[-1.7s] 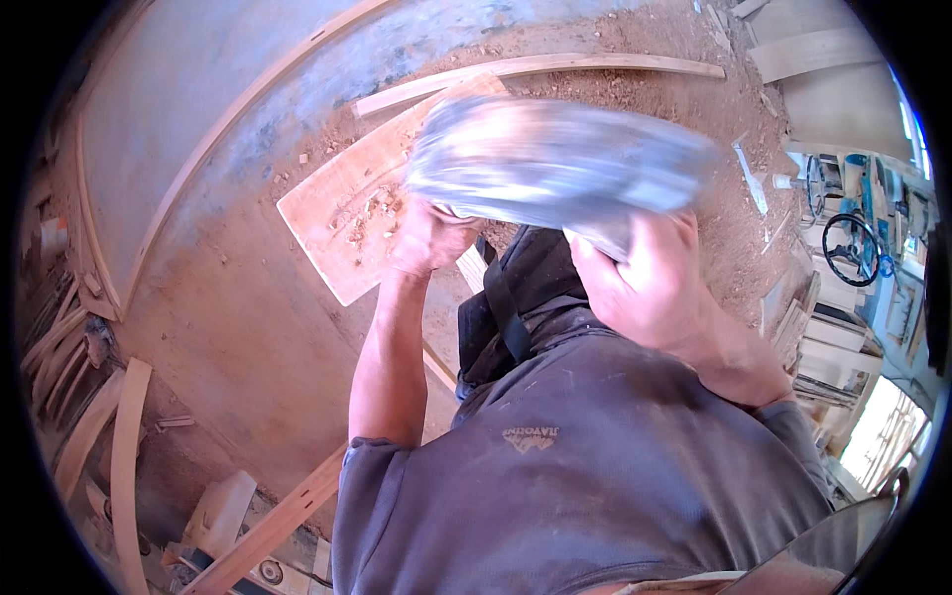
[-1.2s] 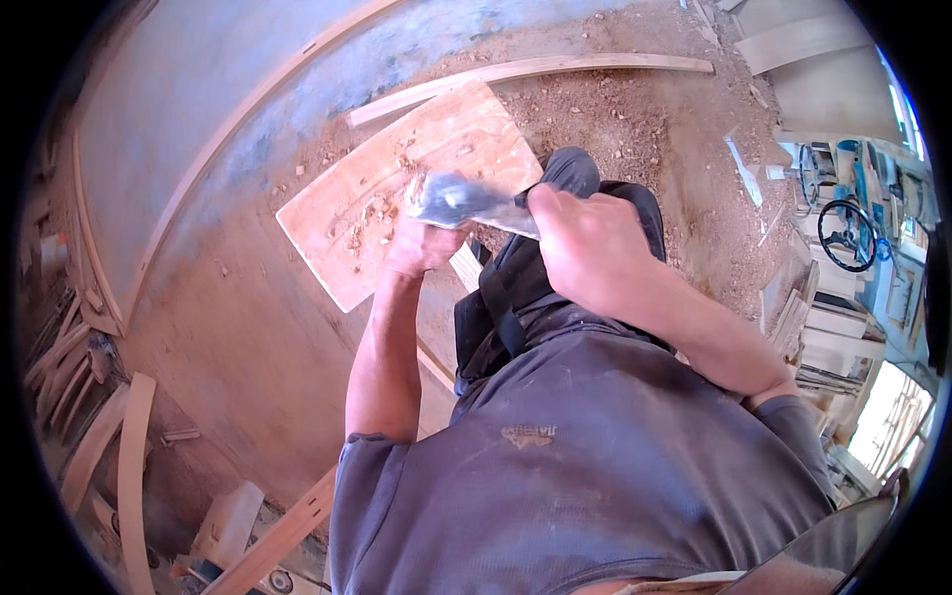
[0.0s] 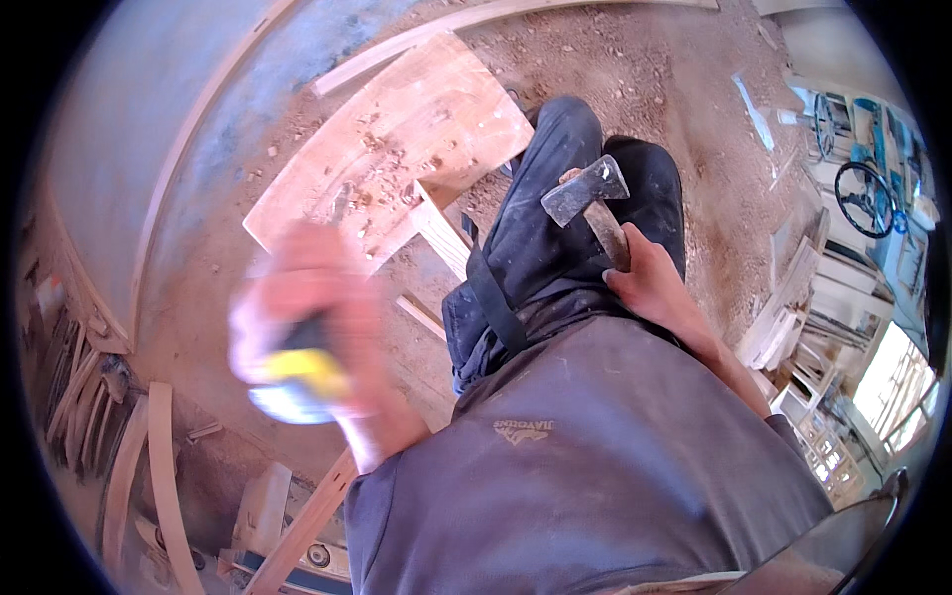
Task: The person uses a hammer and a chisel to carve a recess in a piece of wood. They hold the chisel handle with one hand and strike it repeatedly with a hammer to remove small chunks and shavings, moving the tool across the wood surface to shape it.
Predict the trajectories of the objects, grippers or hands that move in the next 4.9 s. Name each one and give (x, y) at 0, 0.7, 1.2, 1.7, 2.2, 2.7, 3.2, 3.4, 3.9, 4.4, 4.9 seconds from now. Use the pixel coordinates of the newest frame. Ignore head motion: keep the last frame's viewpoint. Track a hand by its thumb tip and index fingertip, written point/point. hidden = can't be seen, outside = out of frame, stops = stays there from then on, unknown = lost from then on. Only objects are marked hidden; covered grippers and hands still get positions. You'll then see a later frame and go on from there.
hatchet-style hammer with wooden handle: (601, 220) (590, 223) (588, 223) (587, 215) (647, 241) (702, 306) (686, 295) (575, 213) (604, 224) (594, 224) (634, 224)
chisel with yellow and black handle: (305, 364) (340, 231) (381, 273) (463, 294) (466, 263) (458, 228) (455, 213) (423, 258) (291, 254) (340, 238) (402, 223)
left hand: (349, 263)/(330, 268) (321, 204)/(315, 226) (398, 232)/(385, 253) (485, 253)/(472, 271) (486, 222)/(472, 239) (470, 197)/(456, 212) (470, 189)/(455, 205) (431, 226)/(419, 241) (300, 237)/(273, 229) (342, 211)/(335, 206) (438, 183)/(423, 204)
right hand: (611, 272)/(619, 245) (606, 276)/(612, 240) (605, 277)/(611, 241) (599, 272)/(608, 239) (606, 260)/(620, 242) (600, 278)/(617, 277) (581, 271)/(579, 259) (579, 260)/(590, 226) (606, 281)/(619, 250) (602, 280)/(613, 246) (560, 224)/(564, 199)

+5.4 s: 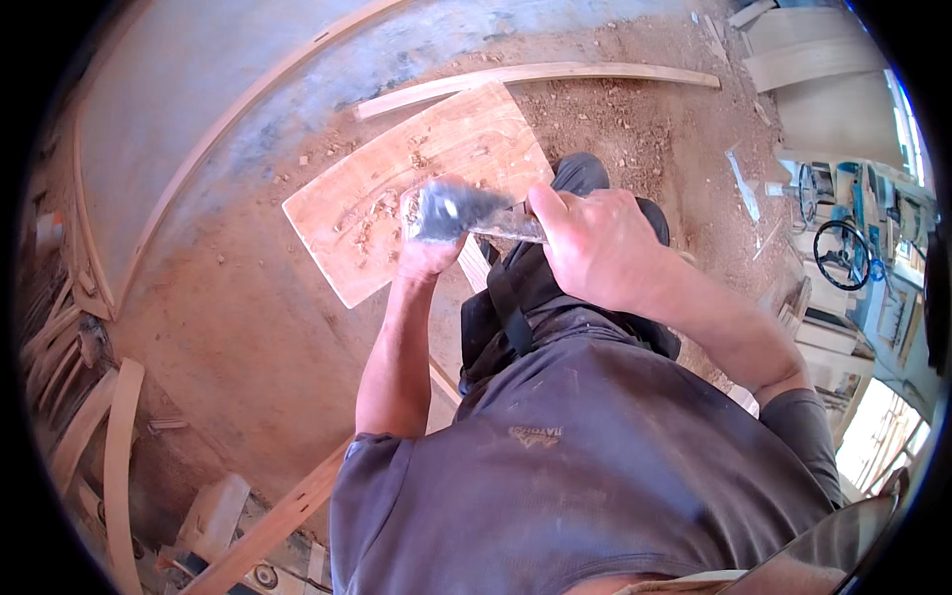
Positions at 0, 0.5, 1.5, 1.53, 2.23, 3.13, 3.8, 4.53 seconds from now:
hatchet-style hammer with wooden handle: (503, 222) (579, 231) (570, 211) (579, 210) (605, 173) (652, 240) (637, 265) (617, 213)
chisel with yellow and black handle: (398, 226) (350, 234) (320, 254) (330, 252) (470, 300) (415, 258) (466, 281) (435, 297)
wooden beam with a carved recess: (474, 265) (474, 265) (474, 265) (474, 265) (484, 274) (518, 246) (516, 297) (478, 296)
left hand: (468, 206)/(468, 196) (344, 206)/(337, 229) (335, 219)/(338, 227) (345, 219)/(347, 229) (488, 274)/(433, 268) (414, 235)/(384, 232) (490, 262)/(451, 276) (466, 281)/(441, 295)
right hand: (552, 230)/(548, 209) (588, 281)/(596, 246) (588, 259)/(594, 233) (594, 262)/(600, 236) (622, 205)/(613, 190) (662, 267)/(654, 257) (647, 292)/(643, 284) (615, 239)/(608, 229)

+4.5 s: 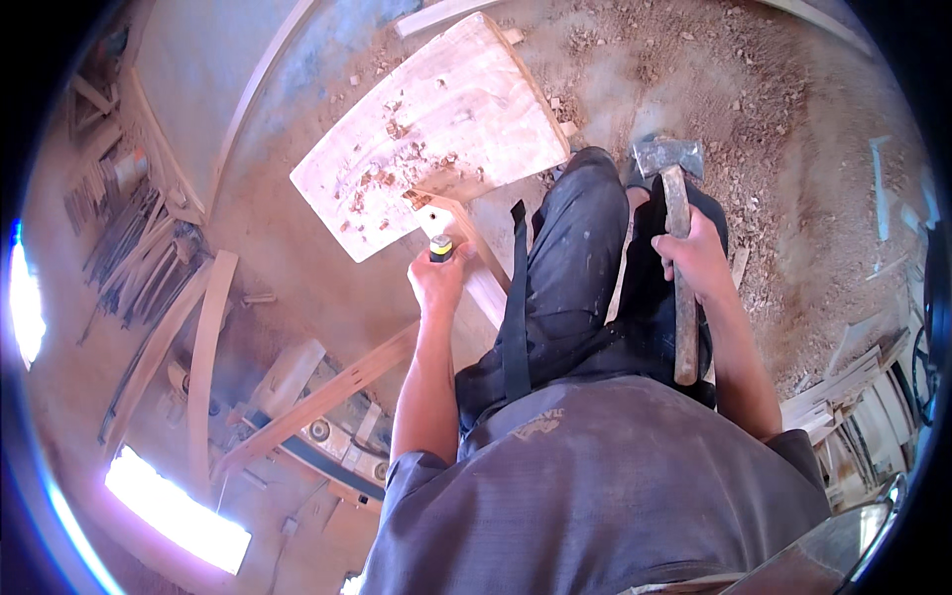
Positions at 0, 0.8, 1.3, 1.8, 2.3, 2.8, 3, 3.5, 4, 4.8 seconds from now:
hatchet-style hammer with wooden handle: (677, 201) (596, 211) (597, 210) (387, 259) (373, 273) (510, 214) (616, 226) (648, 232) (640, 229) (507, 227)
chisel with yellow and black handle: (440, 256) (321, 283) (335, 247) (346, 250) (356, 252) (382, 207) (454, 175) (314, 262) (333, 249) (351, 223)
wooden beam with a carved recess: (476, 268) (464, 252) stops
left hand: (473, 244)/(451, 251) (280, 274)/(308, 279) (352, 213)/(346, 215) (372, 208)/(360, 207) (379, 218)/(362, 202) (422, 189)/(409, 185) (487, 175)/(474, 179) (285, 235)/(289, 256) (325, 216)/(321, 232) (370, 205)/(355, 208)
right hand: (657, 240)/(662, 217) (555, 265)/(580, 250) (565, 263)/(585, 244) (471, 282)/(450, 255) (460, 293)/(442, 267) (532, 275)/(542, 245) (587, 280)/(603, 257) (615, 272)/(631, 266) (611, 275)/(624, 262) (538, 288)/(549, 258)

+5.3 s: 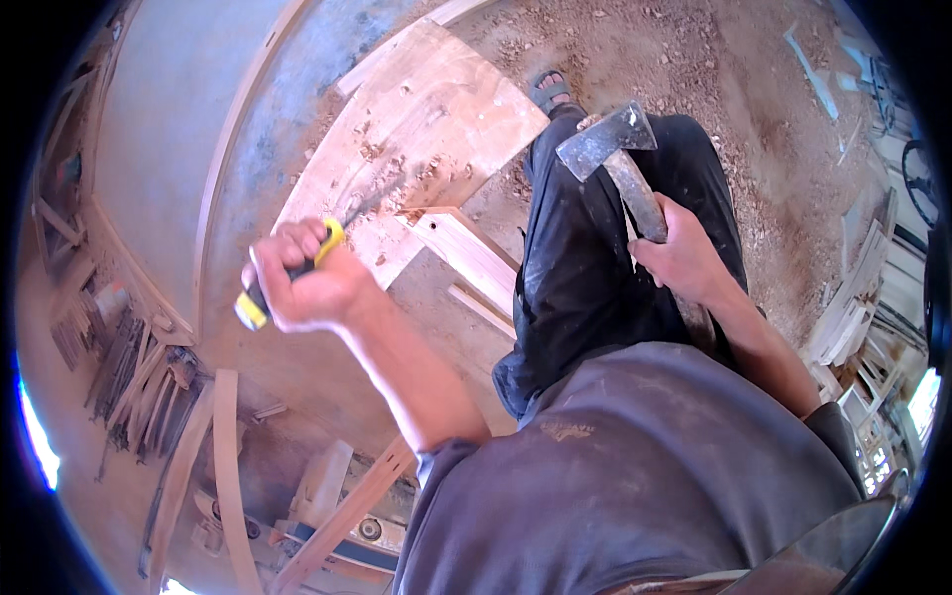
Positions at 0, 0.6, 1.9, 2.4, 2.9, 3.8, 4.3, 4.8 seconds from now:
hatchet-style hammer with wooden handle: (629, 180) (594, 186) (584, 181) (593, 170) (594, 170) (401, 294) (602, 198) (592, 203)
chisel with yellow and black handle: (309, 256) (337, 268) (392, 189) (326, 237) (328, 262) (351, 250) (303, 316) (310, 284)
left hand: (259, 249)/(280, 274) (316, 231)/(315, 250) (414, 168)/(411, 187) (374, 219)/(349, 210) (312, 243)/(321, 256) (385, 215)/(377, 235) (292, 281)/(281, 284) (280, 270)/(291, 269)
right hand: (635, 246)/(633, 216) (610, 248)/(614, 211) (599, 241)/(602, 216) (603, 231)/(603, 215) (602, 229)/(602, 212) (505, 278)/(488, 245) (613, 259)/(616, 238) (609, 264)/(608, 238)

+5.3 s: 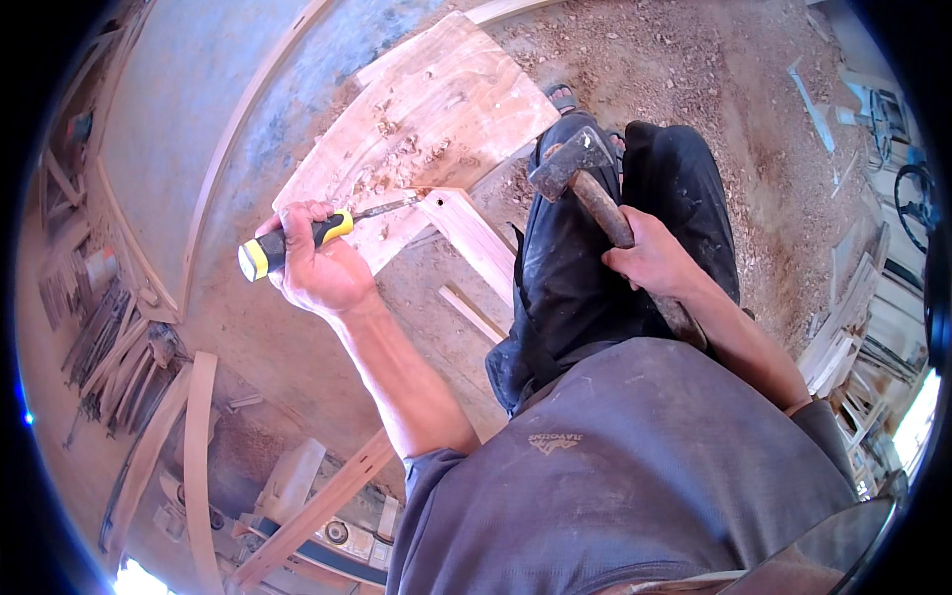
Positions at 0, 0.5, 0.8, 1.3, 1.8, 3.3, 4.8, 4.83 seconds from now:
hatchet-style hammer with wooden handle: (595, 198) (587, 135) (412, 233) (412, 181) (384, 196) (590, 176) stops
chisel with yellow and black handle: (312, 235) (343, 229) (353, 220) (370, 207) (371, 202) (325, 220) stops
left hand: (287, 216)/(290, 218) (372, 190)/(347, 197) (364, 192)/(364, 189) (428, 185)/(402, 179) (429, 178)/(404, 179) (310, 190)/(318, 200) (307, 194)/(328, 221) (307, 193)/(328, 220)
right hand: (607, 256)/(610, 237) (545, 227)/(541, 169) (516, 237)/(492, 205) (511, 209)/(503, 175) (501, 229)/(486, 197) (594, 232)/(597, 219) stops

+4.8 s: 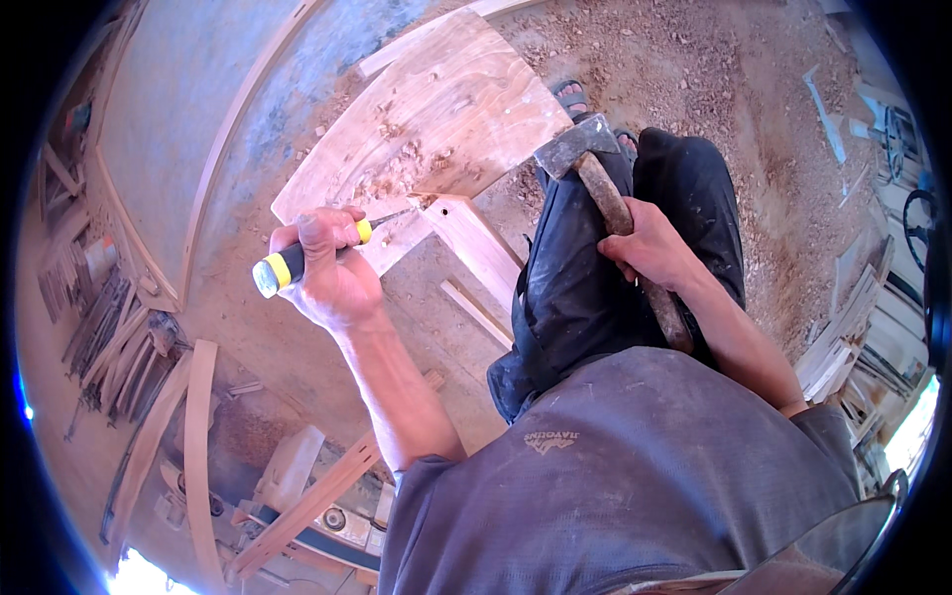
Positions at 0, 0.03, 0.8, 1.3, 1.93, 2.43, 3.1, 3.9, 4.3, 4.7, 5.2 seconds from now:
hatchet-style hammer with wooden handle: (599, 183) (599, 183) (594, 180) (417, 196) (407, 198) (620, 191) (602, 182) (622, 156) (642, 193) (611, 217) (604, 223)
chisel with yellow and black handle: (327, 247) (327, 248) (340, 230) (377, 208) (379, 195) (363, 214) (472, 263) (446, 310) (372, 301) (295, 289) (421, 281)
wooden beam with a carved recess: (480, 248) (480, 248) (480, 248) (480, 248) (480, 248) (480, 248) (488, 252) (466, 258) (458, 267) (458, 267) hidden
left hand: (303, 218)/(327, 242) (304, 216)/(327, 241) (353, 168)/(350, 201) (430, 172)/(415, 183) (434, 177)/(399, 154) (402, 157)/(398, 183) (504, 249)/(452, 259) (460, 288)/(451, 293) (400, 282)/(358, 261) (290, 261)/(279, 283) (444, 232)/(426, 260)
right hand: (602, 245)/(606, 230) (602, 245)/(606, 230) (596, 239)/(602, 214) (544, 220)/(527, 178) (533, 240)/(518, 198) (616, 251)/(622, 236) (614, 239)/(611, 229) (629, 212)/(628, 204) (632, 253)/(641, 237) (610, 286)/(614, 253) (602, 296)/(612, 259)

